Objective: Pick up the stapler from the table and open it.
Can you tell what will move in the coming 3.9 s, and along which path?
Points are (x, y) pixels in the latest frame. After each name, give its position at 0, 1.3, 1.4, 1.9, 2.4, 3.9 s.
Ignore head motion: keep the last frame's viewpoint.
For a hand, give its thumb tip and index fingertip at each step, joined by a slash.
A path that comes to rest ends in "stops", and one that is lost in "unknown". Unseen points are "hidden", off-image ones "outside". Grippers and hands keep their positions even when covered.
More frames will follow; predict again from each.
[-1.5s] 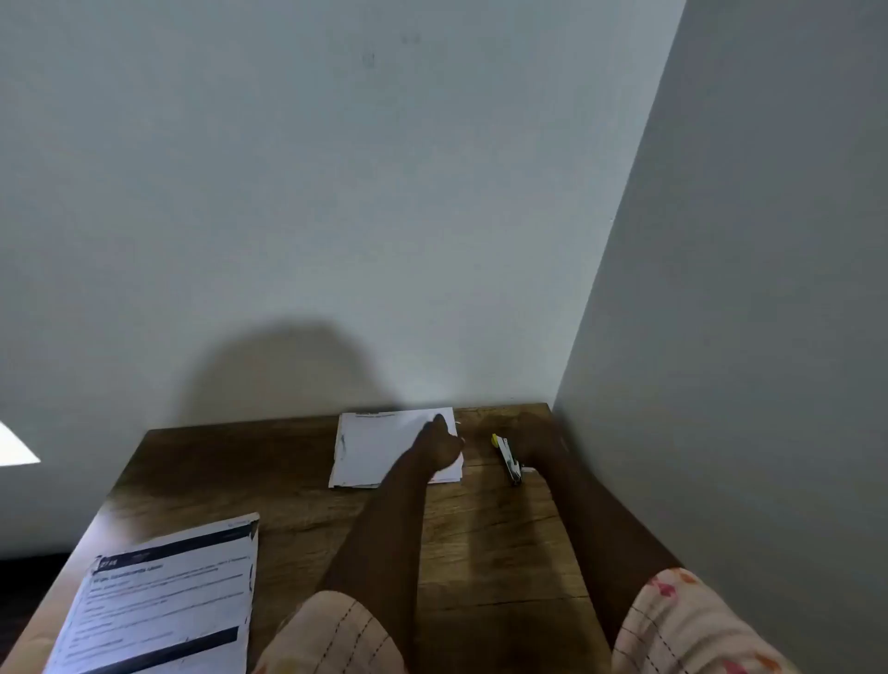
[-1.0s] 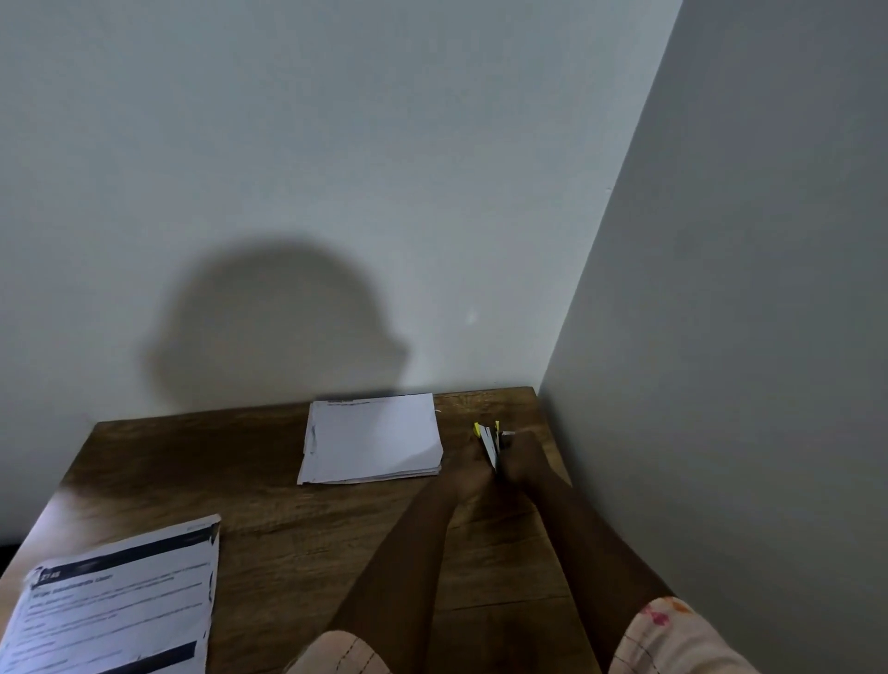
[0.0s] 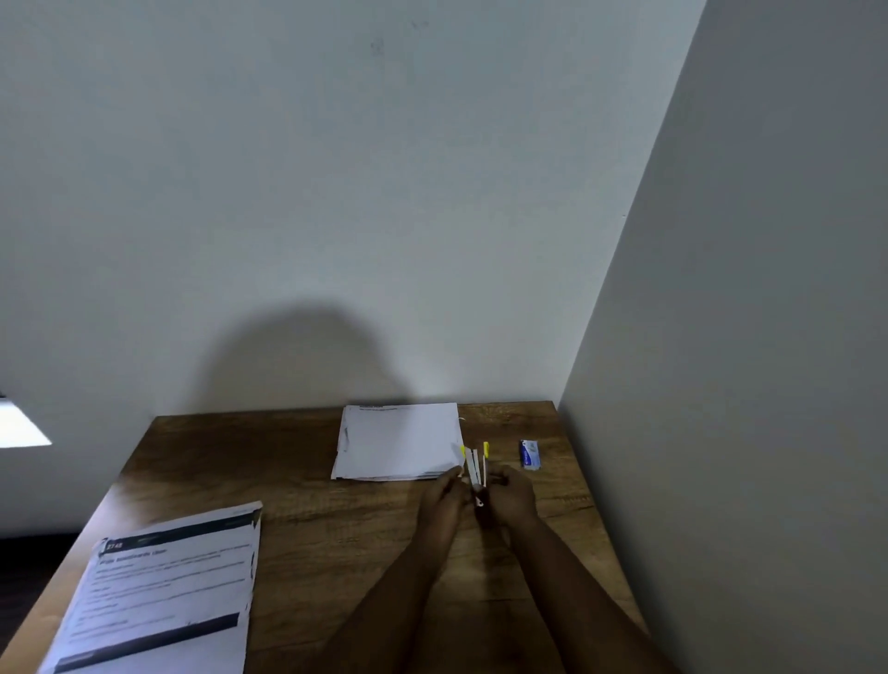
yellow and silver stapler: (476, 472) (394, 523) (394, 522) (374, 522) (363, 572) (373, 596)
left hand: (466, 486)/(474, 470) (401, 533)/(406, 516) (400, 534)/(405, 514) (394, 525)/(392, 517) (332, 528)/(347, 549) (386, 550)/(411, 558)
right hand: (476, 490)/(472, 474) (402, 511)/(404, 520) (401, 509)/(403, 519) (412, 512)/(403, 514) (417, 524)/(406, 521) (416, 532)/(401, 531)

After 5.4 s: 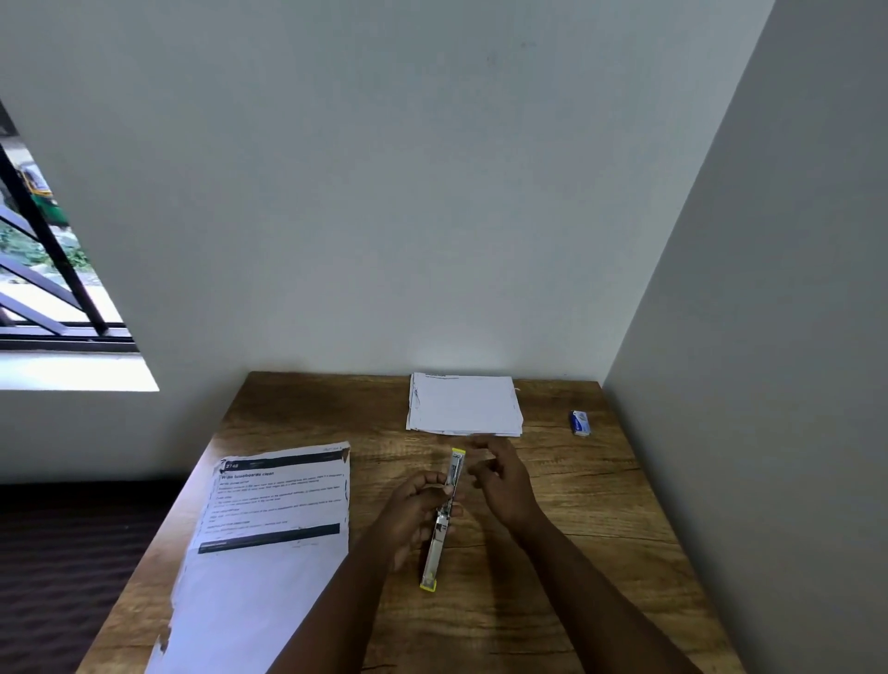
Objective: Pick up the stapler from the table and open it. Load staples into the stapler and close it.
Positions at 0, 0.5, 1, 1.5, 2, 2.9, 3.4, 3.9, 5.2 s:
yellow and silver stapler: (443, 518) (434, 523) (457, 498) (462, 512) (444, 538) (488, 533) (489, 542) (459, 541) (459, 541)
small blue and white staple box: (580, 422) (580, 422) (580, 422) (580, 422) (580, 422) (580, 422) (580, 422) (580, 422) (527, 438)
left hand: (452, 493)/(452, 485) (446, 496)/(446, 489) (466, 498)/(460, 487) (460, 493)/(461, 484) (462, 481)/(467, 512) (483, 556)/(480, 537) (500, 547)/(487, 524) (543, 435)/(539, 441) (522, 431)/(514, 427)
right hand: (478, 468)/(466, 447) (471, 483)/(462, 471) (473, 475)/(455, 481) (478, 477)/(462, 484) (470, 494)/(474, 498) (515, 524)/(516, 535) (517, 515)/(515, 521) (565, 454)/(559, 462) (530, 443)/(525, 441)

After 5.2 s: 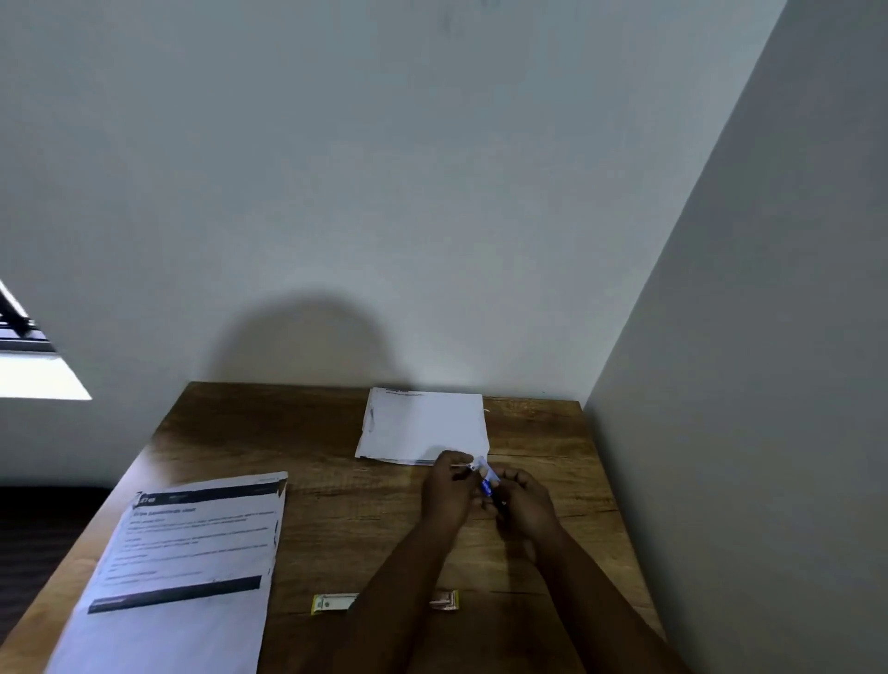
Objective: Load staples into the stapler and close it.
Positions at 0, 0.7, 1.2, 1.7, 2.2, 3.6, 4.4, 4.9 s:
small blue and white staple box: (486, 477) (384, 512) (387, 535) (387, 535) (388, 528) (391, 522) (385, 521) (381, 521)
left hand: (481, 467)/(473, 461) (378, 507)/(377, 504) (396, 530)/(377, 517) (382, 518)/(380, 512) (393, 532)/(386, 513) (405, 546)/(391, 506) stops
right hand: (489, 482)/(484, 478) (415, 547)/(408, 533) (402, 549)/(401, 540) (405, 556)/(402, 545) (449, 541)/(426, 535) (423, 555)/(422, 553) (408, 558)/(404, 536) (405, 546)/(403, 535)

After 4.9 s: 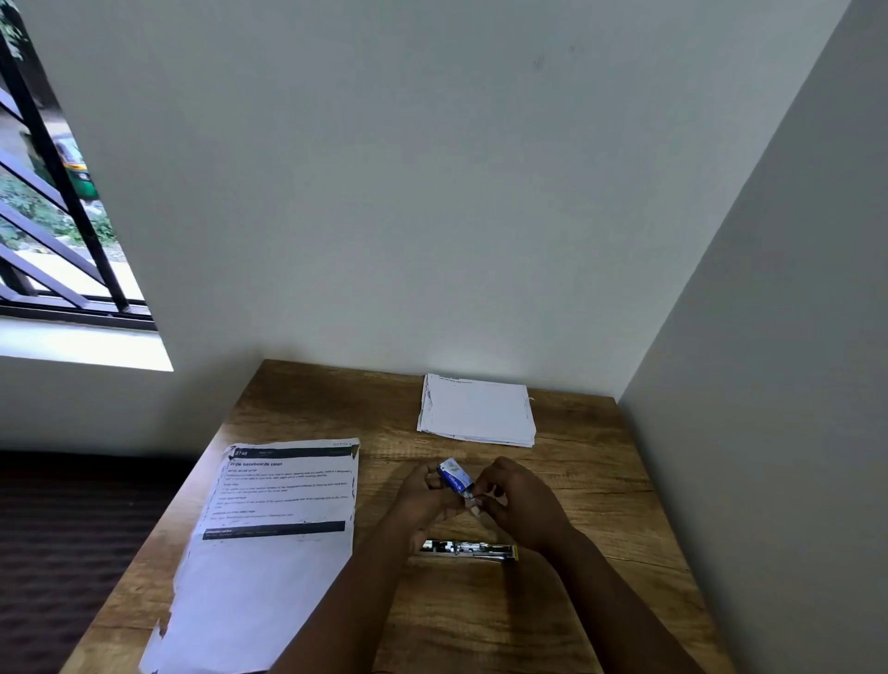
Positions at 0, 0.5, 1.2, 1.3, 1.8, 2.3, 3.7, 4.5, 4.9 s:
small blue and white staple box: (455, 477) (459, 477) (461, 477) (463, 478) (460, 476) (463, 475) (481, 478) (486, 475) (498, 471)
left hand: (470, 503)/(459, 470) (471, 504)/(458, 468) (476, 505)/(465, 471) (478, 507)/(467, 474) (476, 501)/(463, 468) (477, 502)/(466, 468) (485, 487)/(485, 474) (499, 497)/(487, 463) (512, 486)/(505, 467)
right hand: (477, 499)/(473, 490) (477, 500)/(473, 486) (487, 497)/(478, 486) (487, 494)/(477, 486) (481, 499)/(473, 489) (491, 485)/(482, 479) (503, 502)/(495, 484) (506, 489)/(505, 485) (514, 479)/(516, 479)

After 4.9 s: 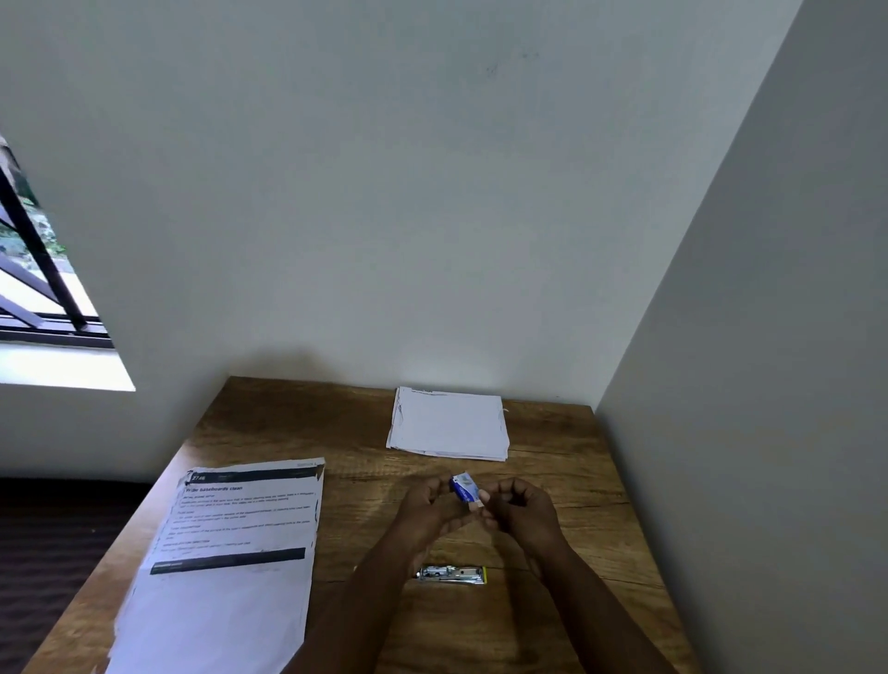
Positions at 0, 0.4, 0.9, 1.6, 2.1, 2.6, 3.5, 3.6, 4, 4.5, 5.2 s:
yellow and silver stapler: (437, 573) (437, 573) (437, 573) (437, 573) (437, 573) (458, 573) (447, 561) (444, 562) (410, 582) (447, 557) (438, 551)
small blue and white staple box: (466, 489) (491, 492) (556, 476) (575, 444) stops
strip of metal staples: hidden hidden hidden hidden hidden hidden hidden (475, 536) (484, 540) (495, 545) (476, 537)
left hand: (478, 506)/(473, 485) (504, 509)/(499, 484) (566, 497)/(561, 467) (594, 473)/(578, 437) (520, 481)/(520, 466) (459, 594)/(463, 556) (458, 545)/(445, 564) (453, 546)/(445, 565) (438, 549)/(441, 549) (437, 571)/(433, 554) (431, 562)/(437, 551)
right hand: (481, 499)/(484, 498) (508, 502)/(502, 495) (564, 485)/(563, 480) (577, 460)/(583, 456) (539, 471)/(531, 466) (486, 588)/(476, 553) (465, 564)/(464, 547) (462, 564)/(465, 547) (463, 568)/(456, 554) (482, 568)/(477, 559) (469, 535)/(470, 525)

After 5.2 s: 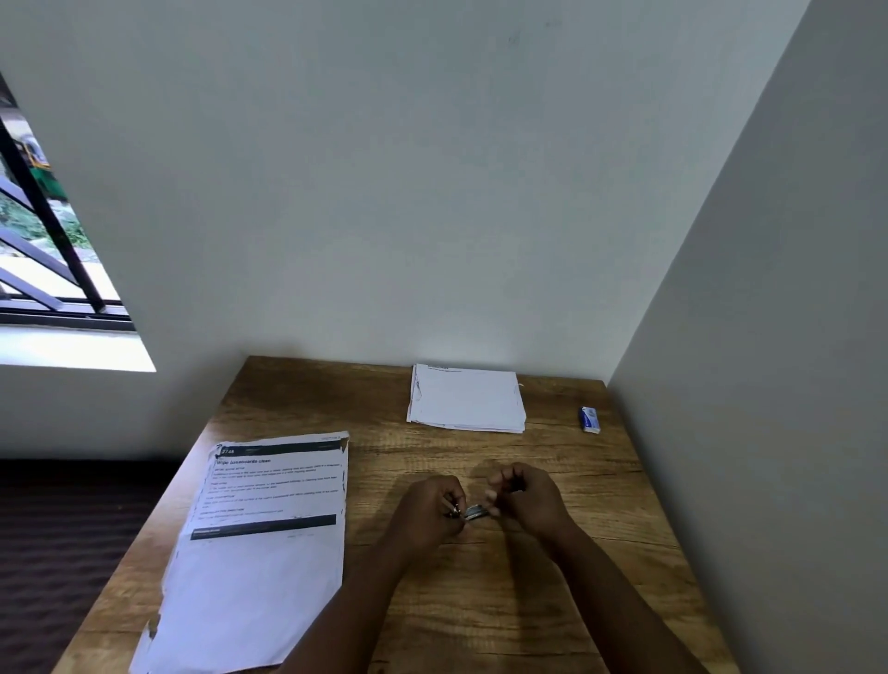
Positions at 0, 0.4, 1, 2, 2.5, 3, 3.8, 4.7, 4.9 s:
yellow and silver stapler: (468, 513) (468, 508) (476, 507) (479, 513) (469, 537) (484, 492) (501, 522) (463, 556) (463, 556)
left hand: (459, 525)/(464, 515) (461, 525)/(465, 511) (469, 522)/(475, 508) (467, 526)/(471, 514) (481, 526)/(479, 497) (484, 509)/(488, 506) (503, 551)/(504, 522) (385, 476)/(382, 466) (248, 493)/(248, 483)
right hand: (494, 500)/(494, 491) (488, 506)/(491, 488) (496, 511)/(489, 493) (517, 513)/(505, 504) (505, 498)/(500, 490) (523, 471)/(507, 491) (512, 511)/(516, 500) (454, 505)/(462, 490) (381, 522)/(392, 512)

